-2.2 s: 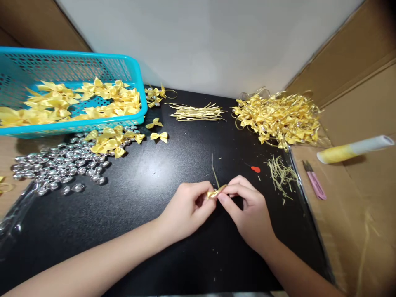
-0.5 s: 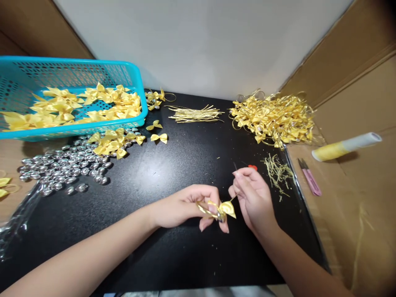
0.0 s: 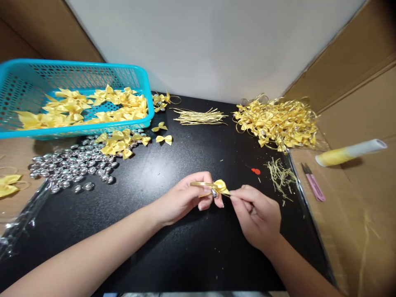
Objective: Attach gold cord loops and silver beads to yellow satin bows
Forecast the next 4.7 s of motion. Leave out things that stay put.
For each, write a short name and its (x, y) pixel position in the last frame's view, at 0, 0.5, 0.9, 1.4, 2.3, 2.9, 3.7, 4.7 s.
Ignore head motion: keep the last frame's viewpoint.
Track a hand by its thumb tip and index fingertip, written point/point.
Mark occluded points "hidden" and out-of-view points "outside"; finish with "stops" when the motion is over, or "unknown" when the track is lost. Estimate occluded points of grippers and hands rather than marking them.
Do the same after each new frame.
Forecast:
yellow satin bow with gold cord and silver bead: (218, 187) (220, 192) (221, 196) (221, 196) (220, 193) (219, 190) stops
left hand: (217, 190)/(205, 194) (221, 193)/(210, 202) (221, 197)/(210, 206) (217, 197)/(212, 204) (218, 193)/(213, 201) stops
right hand: (235, 196)/(227, 198) (232, 198)/(227, 202) (226, 200)/(225, 209) (224, 196)/(223, 204) (229, 196)/(228, 205) stops

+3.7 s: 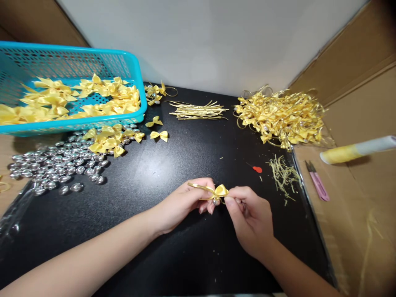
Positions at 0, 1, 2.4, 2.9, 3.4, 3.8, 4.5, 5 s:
right hand: (229, 197)/(226, 205) (230, 196)/(227, 205) (226, 197)/(223, 205) (223, 196)/(221, 206) (223, 194)/(221, 203) (221, 194)/(218, 202) (228, 198)/(224, 206) (227, 197)/(224, 210)

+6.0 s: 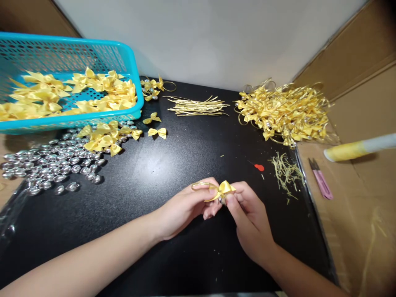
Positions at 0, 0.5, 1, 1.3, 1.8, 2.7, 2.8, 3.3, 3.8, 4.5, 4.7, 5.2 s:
yellow satin bow with gold cord and silver bead: (223, 190) (220, 191) (220, 191) (220, 190) (219, 191) (212, 180) (210, 180) (218, 189) (217, 187) (211, 176) (209, 171) (208, 169)
left hand: (222, 191)/(215, 202) (216, 190)/(208, 202) (215, 191)/(209, 202) (215, 191)/(209, 201) (217, 192)/(209, 201) (213, 181)/(205, 196) (213, 182)/(205, 196) (216, 192)/(211, 204) (216, 190)/(211, 203) (212, 173)/(203, 186) (209, 169)/(202, 180) (205, 168)/(201, 178)
right hand: (226, 194)/(219, 204) (229, 195)/(226, 205) (229, 195)/(226, 206) (228, 195)/(226, 205) (228, 195)/(225, 207) (229, 192)/(226, 193) (227, 196)/(221, 198) (226, 189)/(217, 191) (224, 188)/(223, 195) (257, 200)/(262, 209) (271, 196)/(278, 205) (270, 195)/(278, 201)

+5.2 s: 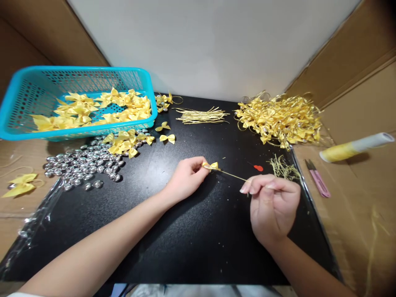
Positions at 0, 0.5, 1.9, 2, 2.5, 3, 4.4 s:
yellow satin bow with gold cord and silver bead: (212, 167) (212, 167) (216, 175) (217, 173) (214, 176) stops
left hand: (209, 168)/(206, 176) (210, 168)/(206, 177) (214, 180)/(215, 182) (216, 180)/(215, 173) (210, 179)/(205, 177) (208, 184)/(216, 180) (209, 181)/(212, 185)
right hand: (264, 185)/(270, 189) (265, 186)/(271, 191) (228, 185)/(224, 188) (230, 185)/(225, 187) (237, 188)/(235, 189) (227, 182)/(221, 182) (222, 185)/(216, 187)

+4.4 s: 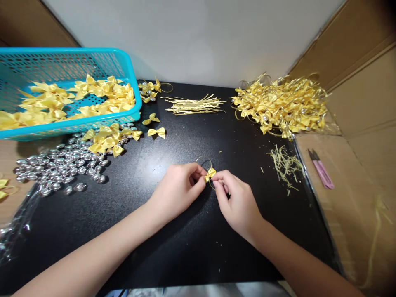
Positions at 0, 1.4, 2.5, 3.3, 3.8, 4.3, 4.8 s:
yellow satin bow with gold cord and silver bead: (210, 175) (213, 176) (214, 169) (215, 168) (217, 169) stops
left hand: (205, 178)/(208, 182) (206, 175)/(204, 179) (209, 177)/(209, 181) stops
right hand: (218, 182)/(212, 184) (221, 182)/(214, 185) (225, 182)/(222, 186) (223, 181)/(223, 183) (220, 181)/(223, 178) (219, 179)/(218, 179) (219, 183)/(219, 173)

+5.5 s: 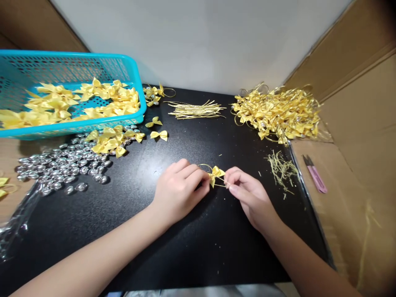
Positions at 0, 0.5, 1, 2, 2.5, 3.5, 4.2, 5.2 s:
yellow satin bow with gold cord and silver bead: (215, 175) (222, 189) (223, 195) (225, 196) (223, 193) (218, 194) (216, 187) (212, 186)
left hand: (207, 177)/(205, 181) (217, 188)/(213, 190) (218, 194)/(213, 194) (218, 196)/(213, 197) (218, 190)/(212, 192) (213, 190)/(213, 192) (220, 198)/(220, 184) (219, 189)/(222, 188)
right hand: (227, 185)/(229, 193) (223, 181)/(218, 185) (219, 193)/(220, 193) (251, 158)/(252, 159) (245, 160)/(248, 160) (238, 165)/(238, 164) (233, 184)/(233, 184) (235, 181)/(235, 179)

